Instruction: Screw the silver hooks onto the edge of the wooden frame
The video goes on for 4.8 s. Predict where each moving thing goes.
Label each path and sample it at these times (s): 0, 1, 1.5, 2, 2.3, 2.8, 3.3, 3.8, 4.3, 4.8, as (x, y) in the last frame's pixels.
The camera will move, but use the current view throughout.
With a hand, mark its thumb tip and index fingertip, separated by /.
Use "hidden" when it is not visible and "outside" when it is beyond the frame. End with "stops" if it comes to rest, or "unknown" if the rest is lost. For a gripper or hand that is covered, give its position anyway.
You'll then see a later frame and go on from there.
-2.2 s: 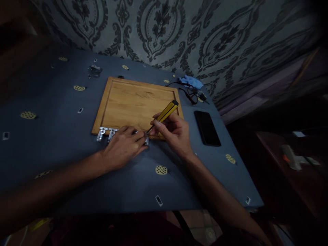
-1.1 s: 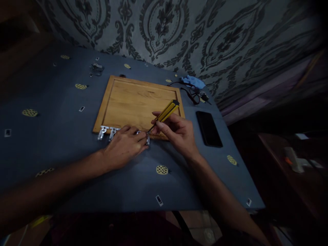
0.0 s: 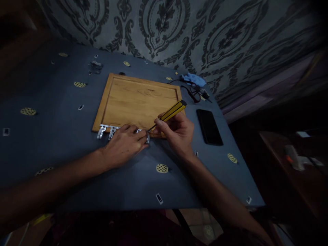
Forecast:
yellow and black screwdriver: (168, 115) (155, 109) (170, 112) (165, 114) (159, 111) (155, 110) (153, 110) (154, 111) stops
left hand: (147, 144)/(145, 136) (146, 144)/(146, 136) (147, 144)/(144, 138) (147, 144)/(144, 137) (146, 143)/(145, 136) (147, 144)/(144, 136) (146, 144)/(145, 136) (146, 145)/(144, 137) (160, 103)/(158, 86) (165, 102)/(167, 99)
right hand: (154, 120)/(159, 120) (145, 115)/(153, 119) (157, 115)/(161, 118) (153, 118)/(157, 120) (150, 119)/(156, 120) (148, 115)/(152, 117) (147, 114)/(152, 122) (146, 117)/(152, 123) (148, 118)/(154, 124) (151, 140)/(151, 122)

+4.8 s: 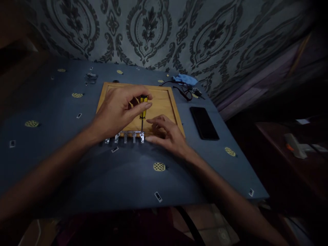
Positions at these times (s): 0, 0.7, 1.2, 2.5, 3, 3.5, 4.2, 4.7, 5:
yellow and black screwdriver: (143, 113) (142, 113) (141, 113) (139, 107) (142, 111) (144, 113) (147, 112) (144, 109) (144, 110)
left hand: (150, 103)/(152, 100) (149, 104)/(151, 101) (146, 102)/(151, 98) (142, 99)/(150, 90) (147, 103)/(153, 95) (150, 106)/(155, 99) (156, 110)/(157, 102) (150, 104)/(156, 93) (151, 105)/(157, 95)
right hand: (143, 139)/(143, 123) (138, 146)/(140, 133) stops

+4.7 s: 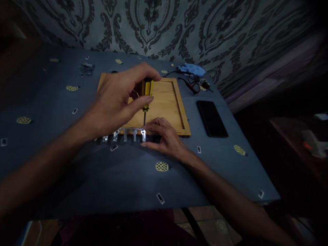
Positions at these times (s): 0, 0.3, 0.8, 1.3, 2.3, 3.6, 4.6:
left hand: (154, 97)/(161, 83) (154, 99)/(162, 86) (152, 103)/(161, 90) (153, 104)/(167, 89) stops

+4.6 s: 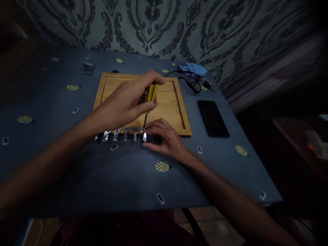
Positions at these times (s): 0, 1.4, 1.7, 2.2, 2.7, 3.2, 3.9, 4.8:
right hand: (141, 144)/(142, 136) (141, 144)/(142, 135) (141, 144)/(141, 135) (141, 144)/(141, 135) (141, 144)/(141, 135) (141, 144)/(142, 135) (141, 144)/(145, 132) (141, 144)/(146, 121)

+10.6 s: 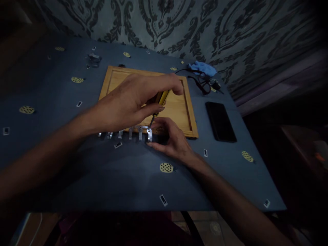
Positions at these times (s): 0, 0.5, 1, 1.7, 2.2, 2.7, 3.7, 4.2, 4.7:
left hand: (163, 106)/(182, 94) (162, 105)/(179, 93) (168, 108)/(178, 97) (168, 107)/(177, 95) (163, 103)/(179, 91) (162, 103)/(175, 94) (171, 107)/(184, 96) (167, 106)/(182, 93) (164, 101)/(178, 91)

